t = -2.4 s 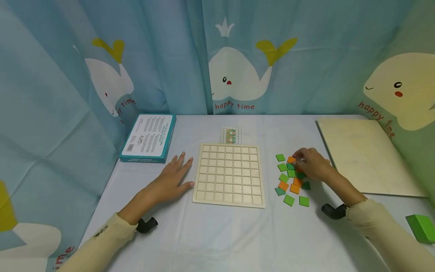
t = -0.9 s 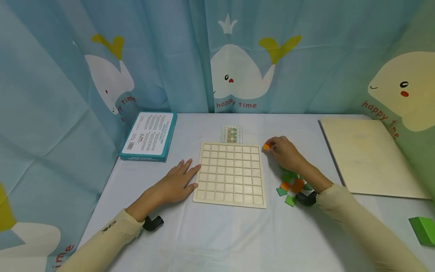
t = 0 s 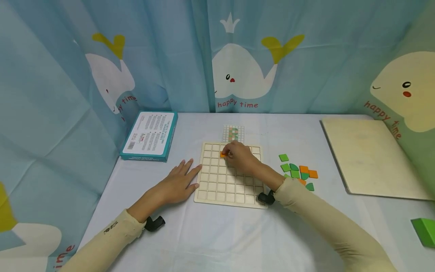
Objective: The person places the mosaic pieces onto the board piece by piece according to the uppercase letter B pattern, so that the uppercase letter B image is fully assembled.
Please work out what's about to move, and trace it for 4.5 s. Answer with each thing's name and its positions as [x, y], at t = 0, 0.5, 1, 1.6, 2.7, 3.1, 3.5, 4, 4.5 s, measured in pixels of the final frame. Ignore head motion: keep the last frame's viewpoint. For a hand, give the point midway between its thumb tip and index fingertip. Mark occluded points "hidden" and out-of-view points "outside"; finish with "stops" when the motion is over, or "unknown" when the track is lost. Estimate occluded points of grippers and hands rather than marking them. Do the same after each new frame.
light green square tile: [283, 158] [283, 158] [283, 158] [280, 154] [269, 149] [244, 154] [233, 155] stops
right hand: [232, 156] [235, 156] [282, 146] [289, 154] [278, 149] [254, 153] [242, 157] [243, 157] [284, 159]

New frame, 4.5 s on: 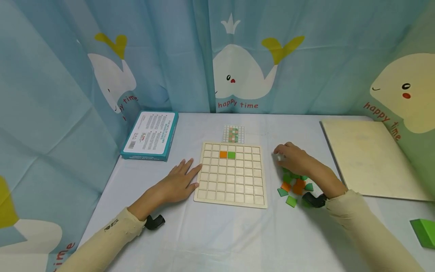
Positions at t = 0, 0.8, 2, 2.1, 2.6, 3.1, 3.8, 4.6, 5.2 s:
dark green quarter-circle tile: [293, 167] [293, 167] [285, 153] [282, 152] [250, 155] [240, 155] stops
light green square tile: [285, 167] [285, 167] [285, 167] [285, 167] [285, 167] [285, 167] [284, 165] [282, 162] [280, 160]
right hand: [283, 159] [300, 164] [293, 154] [291, 152] [259, 155] [248, 157] [261, 153] [289, 163] [289, 161]

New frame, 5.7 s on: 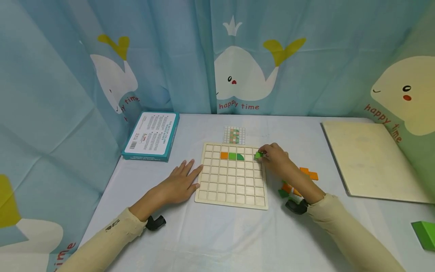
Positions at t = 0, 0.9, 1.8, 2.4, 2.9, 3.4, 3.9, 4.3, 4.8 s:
light green square tile: [258, 156] [223, 163] stops
orange square tile: [304, 171] [304, 171] [302, 167] [301, 165] [299, 164] [283, 160] [245, 164] [241, 164] [241, 164]
right hand: [267, 156] [232, 166] [289, 163] [310, 164] [307, 164] [291, 160] [254, 165] [250, 166] [249, 167]

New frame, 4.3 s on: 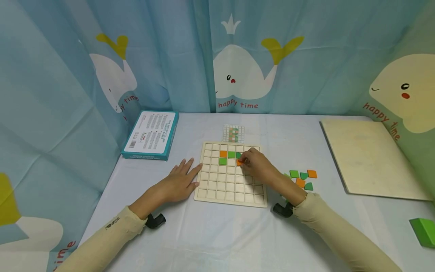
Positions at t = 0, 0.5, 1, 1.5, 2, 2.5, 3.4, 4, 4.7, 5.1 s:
orange square tile: [312, 174] [312, 174] [312, 174] [312, 174] [312, 173] [299, 163] [228, 168] [222, 169] stops
right hand: [249, 165] [248, 165] [269, 165] [316, 174] [320, 174] [308, 165] [236, 169] [231, 171] [289, 170] [299, 174]

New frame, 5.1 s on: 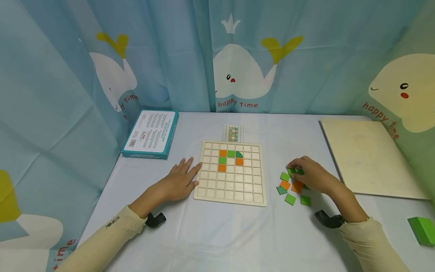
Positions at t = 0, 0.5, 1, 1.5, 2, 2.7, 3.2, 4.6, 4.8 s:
light green square tile: [292, 172] [290, 168] [270, 161] [233, 167] stops
dark green quarter-circle tile: [300, 172] [300, 172] [300, 172] [300, 172] [300, 172] [300, 173] [301, 173] [293, 167] [279, 165]
right hand: [298, 173] [298, 169] [279, 162] [243, 169] [239, 171] [285, 173] [309, 174] [299, 169] [286, 167]

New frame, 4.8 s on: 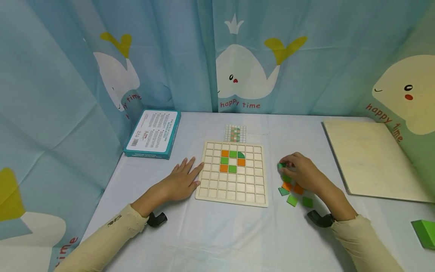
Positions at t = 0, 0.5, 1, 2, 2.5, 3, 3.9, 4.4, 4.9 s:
dark green quarter-circle tile: [281, 166] [244, 169] [241, 169] stops
light green square tile: [286, 178] [286, 178] [286, 178] [286, 178] [284, 170] [279, 167] [228, 173] [223, 176] [223, 176]
right hand: [288, 168] [252, 172] [249, 173] [297, 171] [293, 172] [287, 168] [238, 174] [232, 180] [261, 180]

